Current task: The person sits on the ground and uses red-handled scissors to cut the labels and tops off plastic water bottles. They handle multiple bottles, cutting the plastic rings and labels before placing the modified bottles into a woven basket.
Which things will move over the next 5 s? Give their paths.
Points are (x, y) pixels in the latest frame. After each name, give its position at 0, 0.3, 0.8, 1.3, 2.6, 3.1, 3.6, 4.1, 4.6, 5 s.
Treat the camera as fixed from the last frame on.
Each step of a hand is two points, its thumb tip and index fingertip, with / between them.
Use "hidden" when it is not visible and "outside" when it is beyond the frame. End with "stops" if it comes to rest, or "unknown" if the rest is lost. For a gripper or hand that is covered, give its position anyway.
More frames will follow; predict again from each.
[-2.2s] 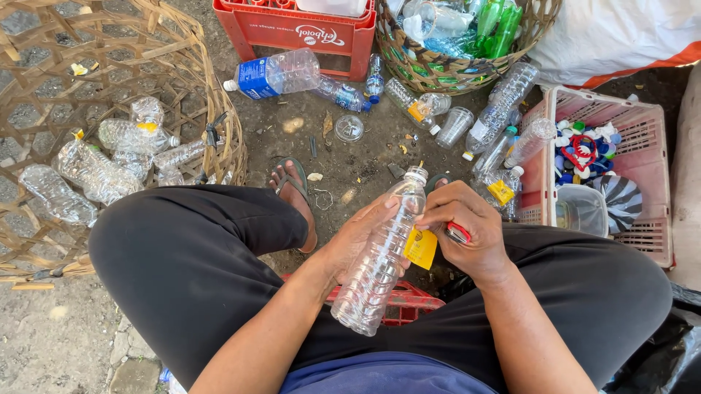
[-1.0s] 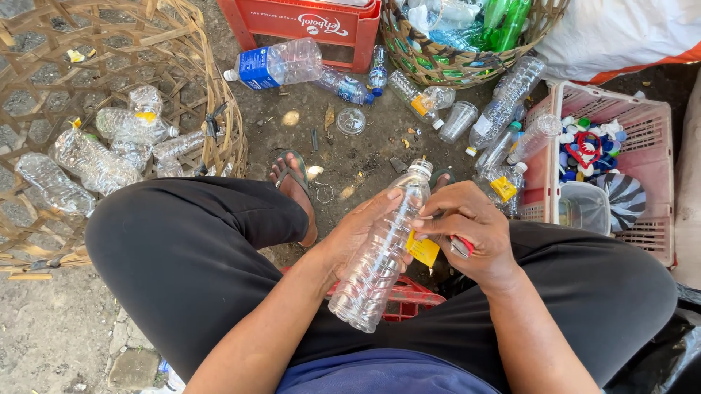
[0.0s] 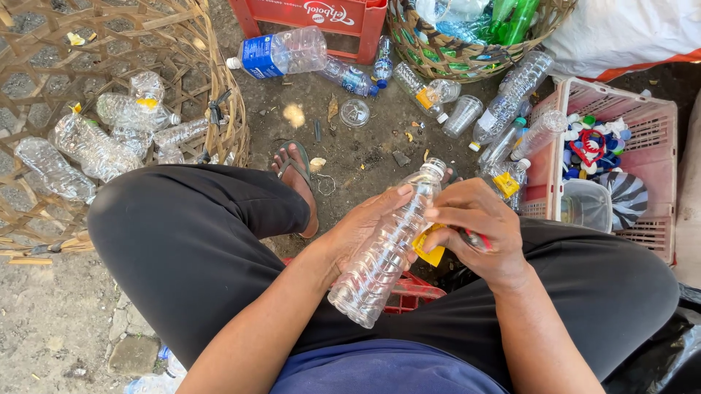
small clear plastic bottle: (388, 246) (386, 249) (386, 249) (389, 252) (411, 221) (413, 236) (412, 244) (412, 248) (416, 253) (419, 248)
small yellow label: (429, 247) (430, 254) (431, 254) (434, 257) (439, 195) (447, 207) (448, 213) (443, 217) (447, 220) (459, 208)
red-handled cutter: (478, 239) (469, 246) (482, 253) (480, 269) (487, 229) (491, 244) (494, 248) (500, 249) (505, 242) (521, 225)
left hand: (405, 191)/(422, 200) (408, 192)/(420, 208) (404, 189)/(420, 202) (397, 193)/(420, 200) (441, 256)/(422, 193) (449, 267)/(429, 211) (434, 278)/(427, 224) (434, 286)/(430, 230) (437, 291)/(431, 240) (440, 289)/(434, 249)
right hand: (421, 233)/(428, 217) (419, 226)/(422, 235) (430, 228)/(429, 225) (429, 242)/(429, 239) (442, 203)/(445, 215) (451, 208)/(455, 223) (450, 218)/(460, 222) (452, 215)/(461, 220) (460, 212)/(463, 220) (484, 199)/(483, 204)

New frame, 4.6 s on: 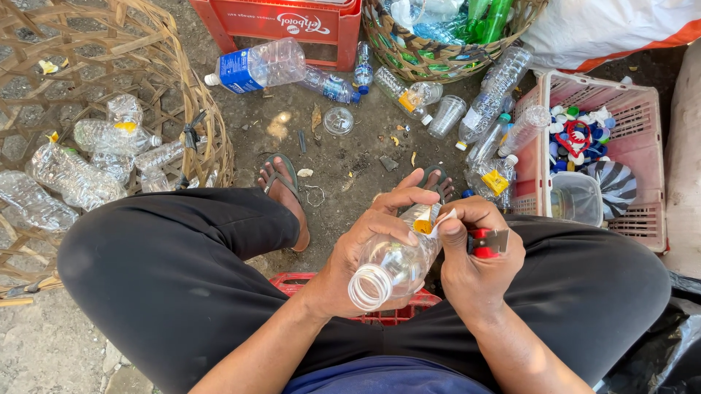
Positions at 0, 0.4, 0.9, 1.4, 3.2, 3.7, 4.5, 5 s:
small clear plastic bottle: (396, 260) (401, 256) (383, 221) (352, 206) (369, 238) (336, 194) (343, 177) (322, 188)
small yellow label: (428, 224) (440, 211) (447, 210) (474, 210) hidden hidden hidden hidden
red-handled cutter: (486, 243) (501, 224) (499, 225) (547, 222) hidden hidden (420, 173) (366, 199)
left hand: (421, 297)/(409, 247) (425, 295)/(413, 256) (389, 244)/(384, 230) (374, 224)/(335, 156) (360, 243)/(361, 179) (347, 181)/(322, 160) (338, 165)/(312, 150) (314, 177)/(291, 168)
right hand: (440, 215)/(445, 223) (463, 201)/(463, 206) (477, 207)/(474, 194) (498, 203)/(509, 201) unknown

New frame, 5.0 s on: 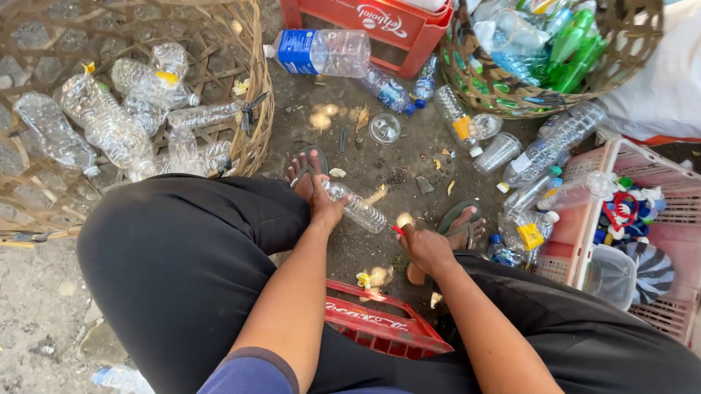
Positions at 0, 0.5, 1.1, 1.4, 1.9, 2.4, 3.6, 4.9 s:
small clear plastic bottle: (354, 206) (353, 196) (355, 198) (374, 197) (379, 198) (379, 200) (380, 197) (374, 226)
red-handled cutter: (398, 230) (389, 226) (391, 228) (403, 216) (377, 215) (371, 218) hidden (517, 197)
left hand: (349, 192)/(326, 176) (346, 190)/(326, 173) (343, 193)/(326, 175) (359, 214)/(346, 204) (350, 220)/(357, 198) (344, 216)/(355, 204) (345, 216)/(353, 207) (344, 223)/(359, 208)
right hand: (400, 235)/(406, 234) (391, 231)/(399, 230) (393, 232)/(404, 233) (409, 221)/(415, 225) (381, 212)/(392, 220) (374, 214)/(388, 222) (407, 207)/(420, 219) (526, 200)/(548, 228)

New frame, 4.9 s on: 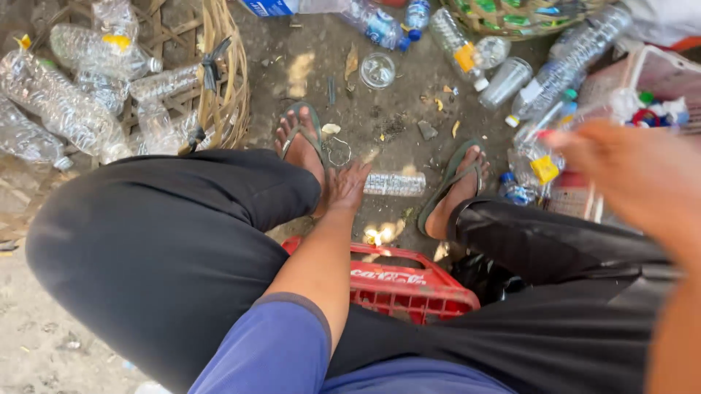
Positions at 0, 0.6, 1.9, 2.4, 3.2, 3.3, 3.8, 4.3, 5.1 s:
small clear plastic bottle: (386, 184) (400, 212) (400, 212) (400, 212) (400, 212) (400, 212) (400, 212) (400, 212) (372, 201)
red-handled cutter: (544, 136) (576, 105) outside outside outside outside outside outside outside
left hand: (354, 183)/(368, 165) (356, 196)/(369, 187) (425, 12)/outside (451, 24)/outside (433, 35)/outside (440, 28)/outside (398, 28)/outside (472, 136)/(496, 71) (336, 192)/(343, 183)
right hand: (556, 138)/(581, 166) (589, 113)/(594, 115) outside outside outside outside outside outside outside/(666, 141)

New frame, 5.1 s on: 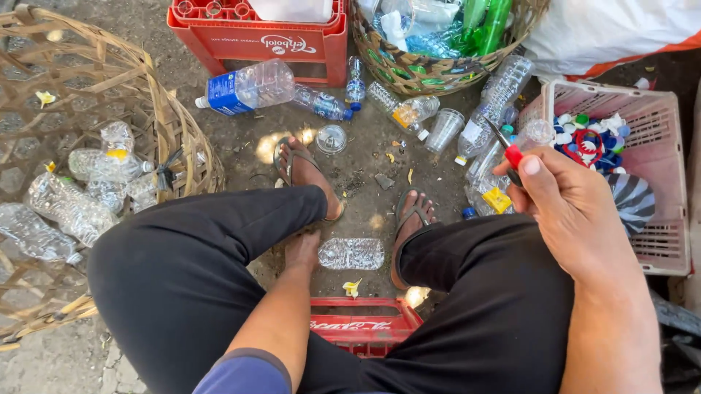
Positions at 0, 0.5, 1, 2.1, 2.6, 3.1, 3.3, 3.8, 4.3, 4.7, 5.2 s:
small clear plastic bottle: (348, 254) (349, 257) (362, 243) (63, 234) stops
red-handled cutter: (513, 154) (493, 147) (489, 156) (484, 183) (588, 267) (582, 273) (530, 181) (503, 122) (558, 126) (421, 160) (396, 182)
large Pocari Sweat bottle: (249, 88) (249, 88) (249, 88) (249, 88) (246, 90) (254, 107) (270, 101) (359, 135) (429, 120) (346, 138) (301, 128)
blue Pocari Sweat label: (227, 94) (227, 94) (227, 94) (227, 94) (220, 95) (224, 115) (240, 103) (345, 48) (433, 56) (340, 103) (288, 79)
left hand: (308, 252)/(314, 242) (313, 262)/(313, 258) (331, 247)/(325, 238) (175, 102)/(130, 68) (271, 115)/(263, 62) (268, 121)/(272, 87) (291, 119)/(295, 78) (355, 273)/(363, 299) (307, 187)/(296, 131) (330, 106)/(343, 94) (226, 86)/(288, 71)
right hand: (528, 157)/(500, 177) (509, 155)/(492, 177) (504, 165)/(491, 192) (500, 192)/(487, 191) (594, 287)/(567, 268) (595, 293)/(559, 262) (546, 188)/(517, 178) (532, 107)/(459, 121) (479, 146)/(509, 140) (384, 170)/(402, 152) (382, 204)/(399, 178)

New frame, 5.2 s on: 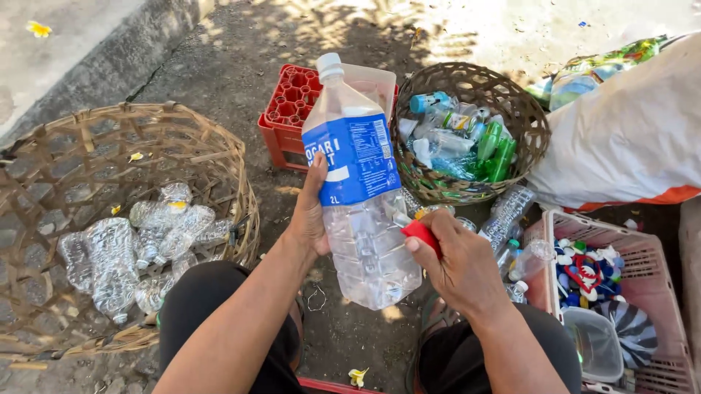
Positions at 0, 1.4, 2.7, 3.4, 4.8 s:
red-handled cutter: (418, 232) (445, 211) (512, 247) (548, 231) outside
large Pocari Sweat bottle: (358, 188) (393, 195) (411, 230) (410, 235) (372, 181)
blue Pocari Sweat label: (352, 160) (390, 198) (414, 220) (427, 229) (691, 359)
left hand: (323, 155)/(355, 154) (388, 200)/(390, 177) (386, 208)/(404, 204) (378, 223)/(402, 212) (360, 183)/(363, 167)
right hand: (408, 243)/(420, 231) (461, 209)/(426, 234) (444, 246)/(486, 256) (495, 220)/(521, 243) outside

